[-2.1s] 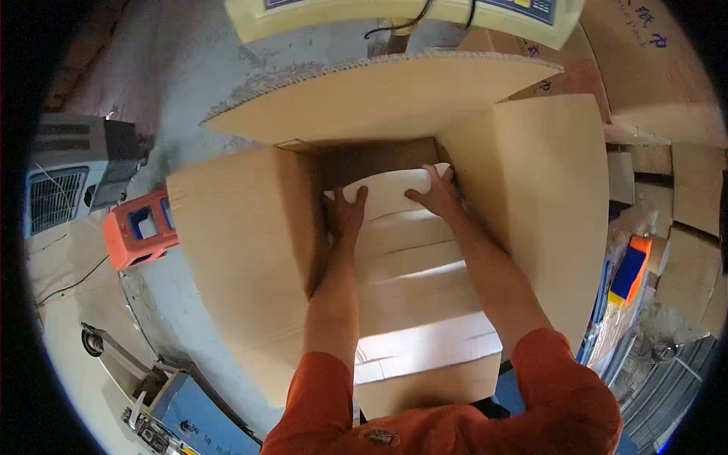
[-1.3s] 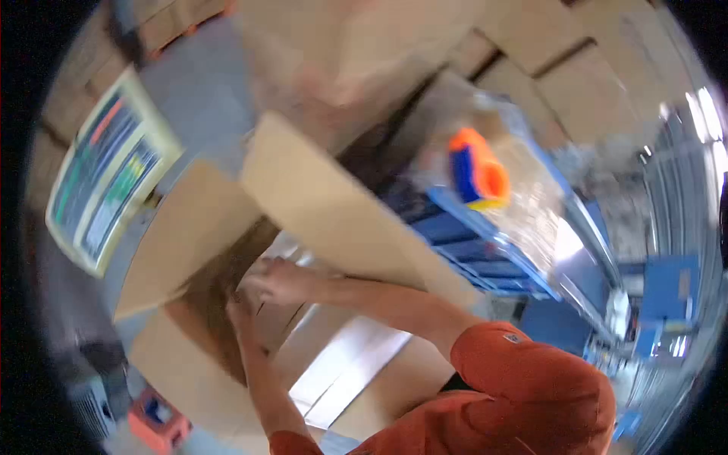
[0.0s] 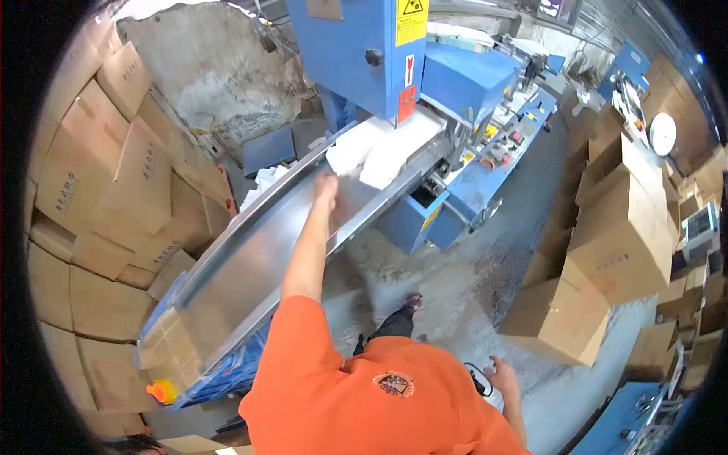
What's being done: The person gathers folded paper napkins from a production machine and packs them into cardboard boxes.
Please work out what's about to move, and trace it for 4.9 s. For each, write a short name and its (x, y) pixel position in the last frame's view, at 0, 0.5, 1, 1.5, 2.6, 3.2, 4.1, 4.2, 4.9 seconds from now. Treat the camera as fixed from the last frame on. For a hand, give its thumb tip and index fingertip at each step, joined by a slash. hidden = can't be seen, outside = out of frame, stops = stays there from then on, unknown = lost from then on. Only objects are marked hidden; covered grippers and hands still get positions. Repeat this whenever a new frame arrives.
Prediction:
left hand: (336, 175)/(335, 174) (341, 147)/(344, 154) (336, 142)/(333, 152) (361, 167)/(351, 172) (407, 154)/(391, 149) (572, 331)/(569, 322) (648, 324)/(645, 322) (644, 329)/(640, 326) (676, 281)/(673, 278)
right hand: (485, 370)/(492, 358) (518, 340)/(522, 335) (536, 312)/(538, 307) (527, 310)/(522, 309) (530, 347)/(533, 343) (576, 410)/(576, 407) (603, 434)/(599, 439) (613, 421)/(611, 424) (669, 346)/(668, 347)

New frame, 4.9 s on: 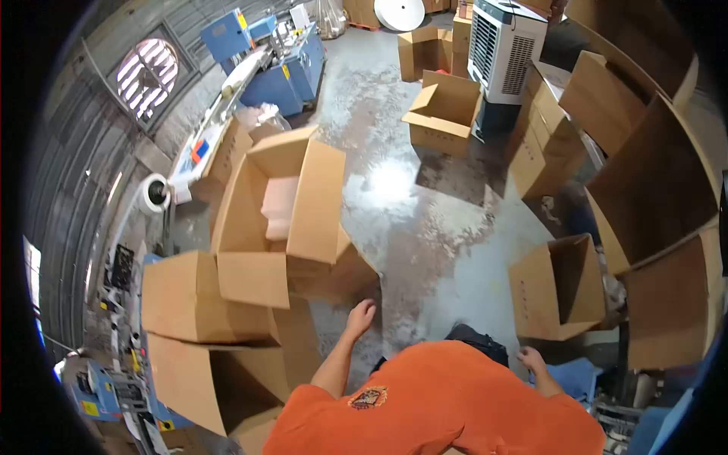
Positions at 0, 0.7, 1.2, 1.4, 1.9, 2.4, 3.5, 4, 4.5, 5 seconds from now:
stack of white folded napkins: hidden hidden (245, 70) (245, 70) (245, 70) (245, 75) (227, 84) (244, 142) (289, 223) (290, 223)
left hand: (374, 306)/(371, 301) (333, 153)/(331, 152) (332, 84)/(331, 82) (318, 85)/(316, 84) (273, 87)/(271, 89) (233, 83)/(232, 86) (227, 85)/(222, 93) (251, 137)/(249, 136) (304, 228)/(318, 235) (262, 217)/(264, 226)
right hand: (516, 355)/(520, 351) (449, 126)/(450, 124) (454, 129)/(458, 132) (424, 104)/(425, 105) (293, 73)/(291, 73) (253, 61)/(251, 58) (230, 78)/(218, 77) (236, 144)/(216, 160) (278, 220)/(265, 236) (239, 157)/(231, 169)

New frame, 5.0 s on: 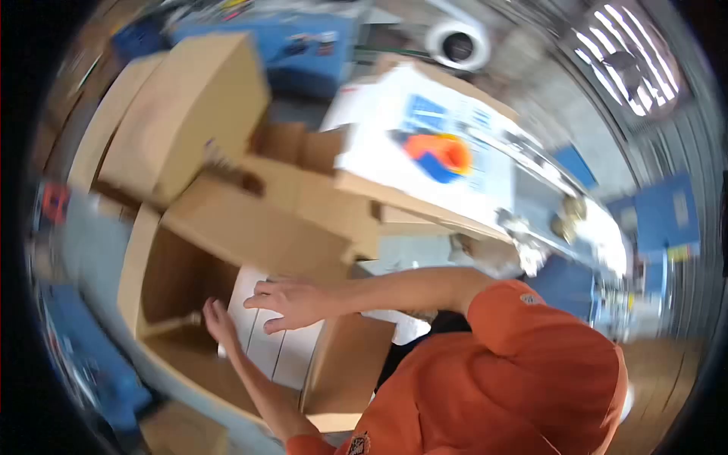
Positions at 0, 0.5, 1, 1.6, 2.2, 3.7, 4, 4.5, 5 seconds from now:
stack of white folded napkins: (603, 227) (603, 227) (603, 227) (603, 227) (586, 222) (300, 342) (300, 342) hidden hidden
round brass-colored weight: (564, 227) (564, 227) (589, 247) (606, 255) stops
round brass-colored weight: (574, 207) (574, 207) (574, 207) (574, 207) (574, 207) (574, 207) (574, 207) (574, 207) (570, 225)
left hand: (216, 301)/(211, 297) (549, 222)/(547, 209) (593, 242)/(588, 235) (606, 228)/(606, 217) (573, 203)/(559, 190) (281, 363)/(289, 367) (271, 341)/(256, 334) (536, 206)/(534, 189) (574, 217)/(571, 207)
right hand: (273, 328)/(253, 302) (597, 253)/(600, 244) (611, 262)/(612, 257) (617, 247)/(624, 237) (600, 221)/(605, 208) (315, 316)/(310, 308) (374, 314)/(361, 306) (590, 280)/(593, 273) (600, 241)/(602, 233)

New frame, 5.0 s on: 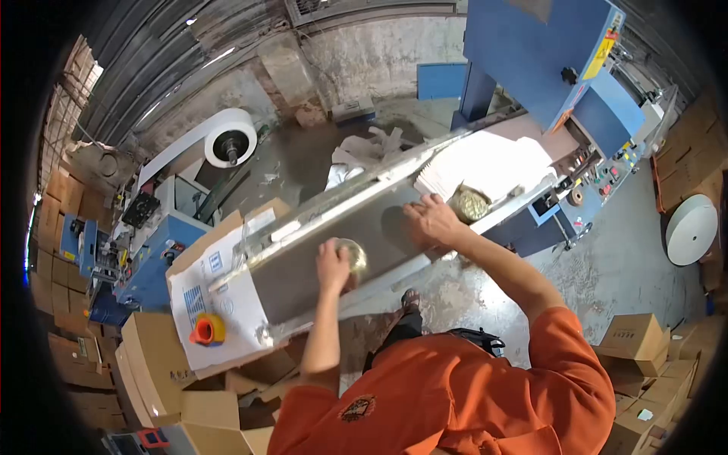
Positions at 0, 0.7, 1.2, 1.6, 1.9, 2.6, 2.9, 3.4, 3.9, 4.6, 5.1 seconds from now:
round brass-colored weight: (469, 204) (469, 204) (467, 208) hidden hidden hidden (446, 215) stops
round brass-colored weight: (348, 260) (445, 172) (428, 182) stops
single white folded napkin: hidden hidden hidden hidden hidden hidden (551, 215) (578, 219) (581, 203) (572, 209) (571, 209)
left hand: (341, 249)/(334, 240) (438, 171)/(431, 163) (455, 193)/(437, 186) (482, 192)/(475, 199) (475, 197)/(471, 206) (475, 206)/(475, 207) (534, 237)/(536, 235) (572, 218)/(564, 207) (578, 207)/(571, 205) (561, 213)/(549, 194) (557, 211)/(553, 206)
right hand: (418, 225)/(413, 210) (476, 192)/(476, 169) (552, 197)/(552, 186) (560, 201)/(559, 190) (559, 208)/(557, 197) (536, 222)/(533, 209) (562, 208)/(546, 181) (591, 207)/(585, 191) (587, 227)/(592, 202) (582, 205)/(575, 204) (580, 209)/(578, 205)

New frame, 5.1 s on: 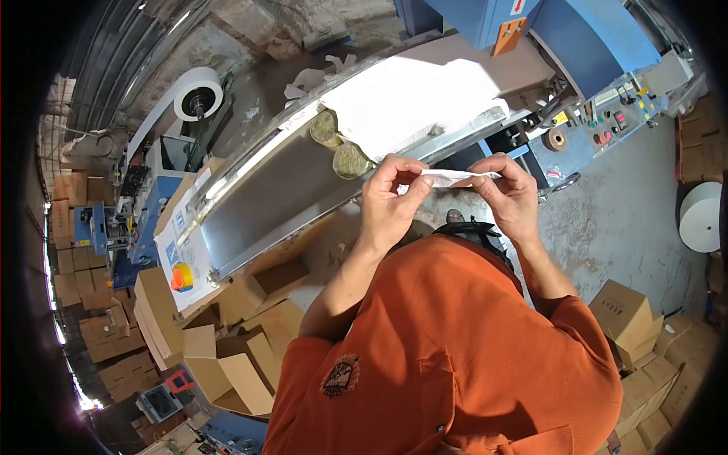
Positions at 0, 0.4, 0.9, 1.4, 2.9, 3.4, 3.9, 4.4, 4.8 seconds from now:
round brass-colored weight: (350, 160) (350, 160) (350, 160) (350, 160) (302, 194) (331, 171) stops
single white folded napkin: (457, 177) (452, 164) (352, 180) (367, 145) hidden hidden hidden hidden hidden
left hand: (427, 179)/(423, 171) (419, 183)/(415, 179) (363, 182)/(370, 177) (363, 166)/(359, 163) (301, 192)/(282, 176) (323, 170)/(304, 151) (359, 260)/(354, 256) (430, 279)/(427, 275) (431, 313)/(425, 299)
right hand: (474, 178)/(474, 172) (474, 186)/(487, 183) (383, 199)/(378, 189) (383, 140)/(369, 132) (355, 191)/(343, 167) (448, 215)/(461, 186) (538, 261)/(543, 256) (554, 278)/(555, 275) (534, 275)/(537, 268)

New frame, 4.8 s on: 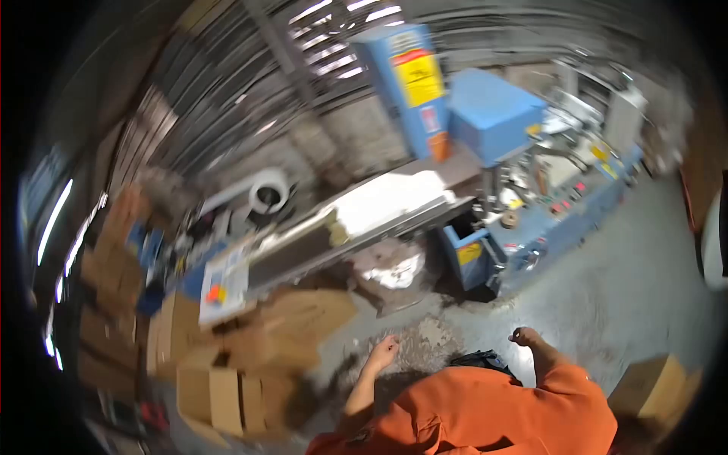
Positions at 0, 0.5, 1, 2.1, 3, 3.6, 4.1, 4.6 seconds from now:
left hand: (393, 347)/(391, 337) outside outside outside outside outside (173, 446)/(176, 446) (155, 409)/(157, 410)
right hand: (506, 339)/(512, 337) (394, 365)/(398, 357) (315, 407)/(316, 401) outside (185, 446)/(187, 445) (190, 428)/(193, 425) (162, 396)/(164, 394) (163, 383)/(166, 381)

